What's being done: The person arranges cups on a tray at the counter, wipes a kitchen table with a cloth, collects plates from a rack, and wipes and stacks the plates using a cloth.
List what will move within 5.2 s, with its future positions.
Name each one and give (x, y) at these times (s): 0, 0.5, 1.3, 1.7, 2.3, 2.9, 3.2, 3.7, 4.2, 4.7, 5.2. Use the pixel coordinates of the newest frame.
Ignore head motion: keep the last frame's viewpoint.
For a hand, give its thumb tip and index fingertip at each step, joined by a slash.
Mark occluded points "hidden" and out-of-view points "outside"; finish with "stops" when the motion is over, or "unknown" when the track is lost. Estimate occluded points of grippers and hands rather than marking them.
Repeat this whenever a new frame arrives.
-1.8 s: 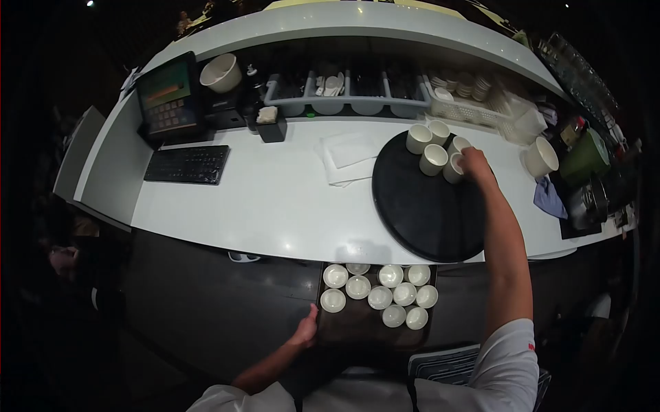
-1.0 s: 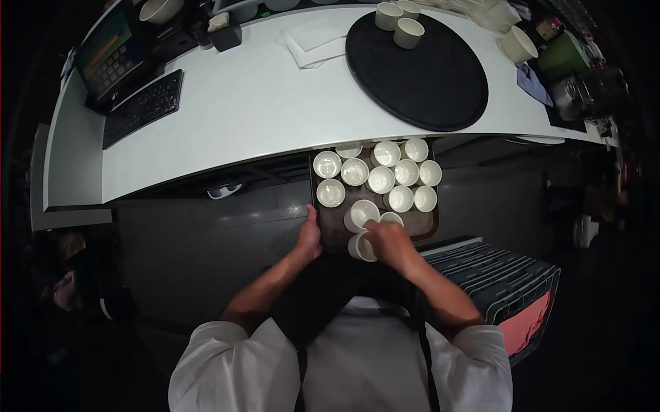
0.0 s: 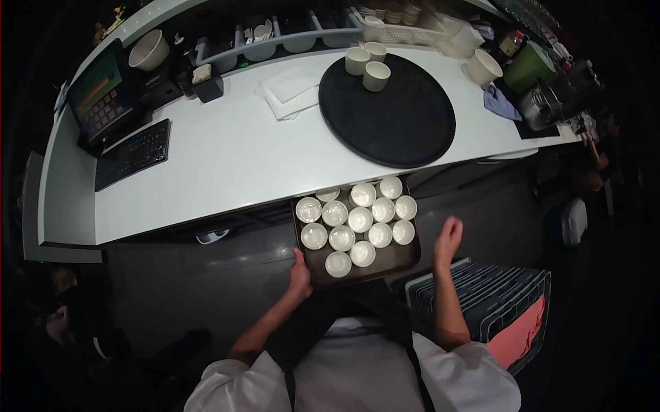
brown rectangular tray: (357, 232) (356, 228) (352, 205) (345, 196) hidden hidden hidden hidden hidden hidden hidden
bunch of three white cups: (348, 252) (348, 245) (339, 198) hidden hidden hidden hidden hidden hidden hidden hidden
bunch of three white cups: (369, 64) (369, 64) (369, 64) (369, 64) (369, 64) (368, 65) (365, 65) (358, 88) (327, 295) (310, 325) (263, 262)
left hand: (294, 247)/(312, 251) (296, 241)/(315, 245) (282, 228)/(310, 208) (270, 214)/(292, 198) (263, 260)/(279, 245) (238, 278)/(251, 267) (206, 239)/(219, 230) (207, 211)/(216, 208) (211, 208)/(218, 203) (220, 251)/(224, 245) (223, 257)/(229, 253)
right hand: (449, 219)/(446, 220) (423, 249)/(406, 239) (419, 202)/(396, 189) (409, 172)/(387, 162) (402, 157)/(391, 151) (371, 73)/(362, 64) (372, 68)/(364, 65) (363, 93)/(354, 84) (338, 302)/(330, 290) (318, 331)/(311, 320) (259, 268)/(259, 259)

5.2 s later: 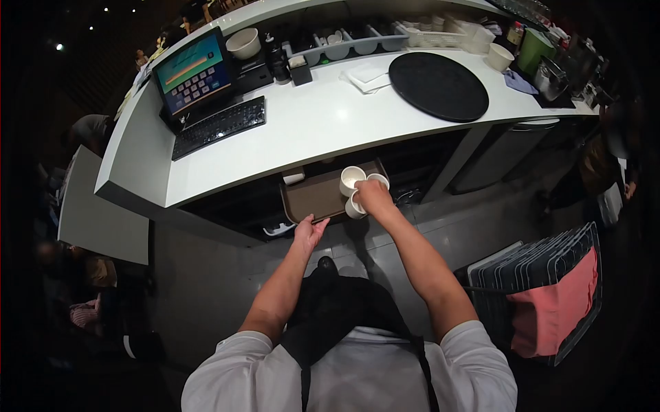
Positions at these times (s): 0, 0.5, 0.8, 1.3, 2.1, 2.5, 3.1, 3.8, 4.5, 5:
bunch of three white cups: (362, 191) (352, 170) (346, 165) (341, 161) (339, 156) hidden hidden hidden hidden hidden
brown rectangular tray: (332, 194) (332, 189) (331, 191) (329, 187) (328, 181) (327, 176) hidden hidden hidden hidden
single white cup: (294, 177) (294, 177) (294, 177) (289, 184) (313, 171) hidden hidden hidden hidden hidden
round black serving tray: (438, 88) (438, 88) (438, 88) (438, 88) (438, 88) (438, 88) (436, 87) (416, 195) (320, 296) (260, 290)
left hand: (310, 213)/(315, 211) (308, 212)/(315, 212) (306, 215)/(313, 217) (306, 220)/(311, 219) (300, 204)/(305, 201) (301, 187)/(302, 187) (309, 174)/(310, 177) (327, 229)/(334, 231) (301, 299)/(307, 302) (239, 327)/(254, 325)
right hand: (358, 197)/(358, 190) (348, 168)/(350, 170) (342, 169)/(347, 161) (296, 197)/(291, 177) (370, 194)/(366, 198) (358, 168)/(355, 177) (446, 111)/(449, 118) (410, 248)/(403, 244) (343, 321)/(339, 321) (299, 312)/(301, 310)

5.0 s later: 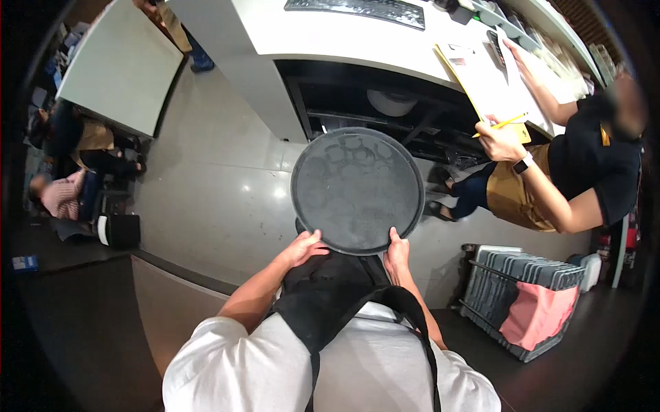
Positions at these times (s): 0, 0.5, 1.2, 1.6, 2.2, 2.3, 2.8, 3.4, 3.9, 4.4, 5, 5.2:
round black serving tray: (357, 191) (339, 196) (332, 224) (323, 221) (327, 169) (339, 157) (366, 101) hidden hidden hidden hidden hidden
left hand: (315, 229)/(328, 230) (312, 271)/(310, 265) (337, 296)/(328, 290) (325, 293)/(316, 288) (313, 277)/(309, 279) (312, 276)/(308, 278) (311, 265)/(307, 266) (302, 270)/(300, 271) (297, 272)/(296, 273) (295, 273)/(296, 274) (298, 268)/(298, 271) (306, 264)/(304, 267)
right hand: (392, 227)/(388, 225) (387, 215)/(382, 220) (377, 221)/(375, 219) (370, 220)/(369, 218) (381, 178)/(385, 179) (392, 168)/(394, 170) (396, 131)/(393, 126) (366, 64)/(360, 61) (367, 49)/(362, 55) (368, 240)/(378, 224) (373, 240)/(381, 227) (379, 245)/(387, 235)

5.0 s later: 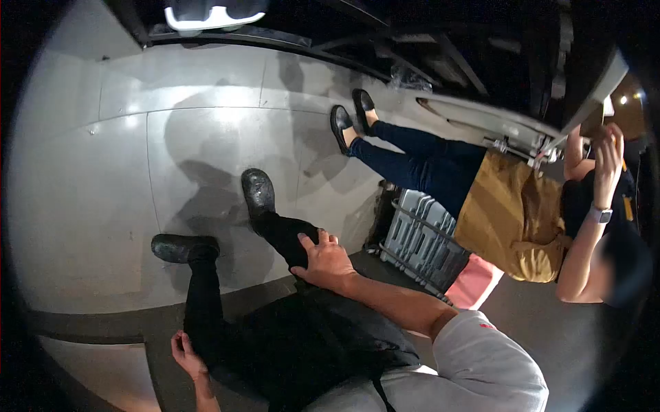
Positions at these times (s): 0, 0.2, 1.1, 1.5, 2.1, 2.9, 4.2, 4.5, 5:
left hand: (183, 334)/(185, 334) (192, 329)/(191, 328) (203, 400)/(203, 388) outside outside outside outside outside outside
right hand: (297, 270)/(304, 234) (310, 278)/(318, 247) (264, 335)/(269, 323) (121, 352)/(125, 345) unknown

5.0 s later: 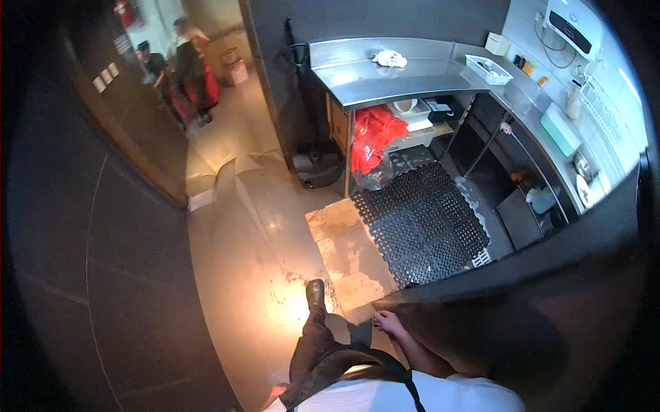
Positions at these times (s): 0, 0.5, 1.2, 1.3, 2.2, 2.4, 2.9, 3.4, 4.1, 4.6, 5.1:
pink cloth: (505, 128) (505, 128) (505, 128) (505, 128) (502, 119) (483, 85) (429, 71) (351, 80) (333, 75) (421, 86) (414, 83)
left hand: (287, 376)/(287, 379) (273, 223)/(271, 225) (372, 172)/(370, 176) (385, 167)/(382, 171) (423, 158)/(422, 163) (429, 171)/(428, 176) (419, 187)/(420, 191) (403, 205)/(400, 212) (400, 199)/(400, 208) (392, 184)/(392, 188) (394, 165)/(395, 165)
right hand: (375, 315)/(372, 316) (390, 249)/(391, 253) (459, 201)/(455, 204) (466, 189)/(463, 191) (503, 116)/(501, 118) (491, 82)/(489, 83) (437, 72)/(432, 66) (358, 84)/(349, 82) (336, 79)/(330, 78) (427, 84)/(422, 79) (422, 80)/(417, 76)

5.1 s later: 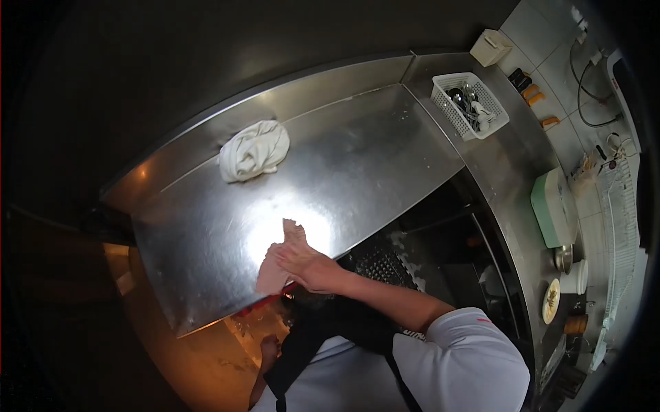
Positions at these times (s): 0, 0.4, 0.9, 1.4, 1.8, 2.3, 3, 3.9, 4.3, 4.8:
pink cloth: (280, 260) (402, 110) (465, 190) (469, 223) (470, 227) (470, 227) (470, 227) hidden hidden hidden
left hand: (276, 334)/(278, 334) (297, 318)/(299, 319) (310, 279)/(311, 281) (340, 250)/(339, 253) (360, 251)/(359, 253) (362, 288)/(360, 289) (485, 353)/(483, 352) unknown
right hand: (292, 275)/(280, 261) (403, 120)/(406, 111) (468, 202)/(465, 202) (474, 218)/(477, 217) (445, 263)/(456, 262) (375, 358)/(362, 355) (410, 383)/(401, 385) (413, 396)/(408, 396) (467, 398)/(460, 399) outside

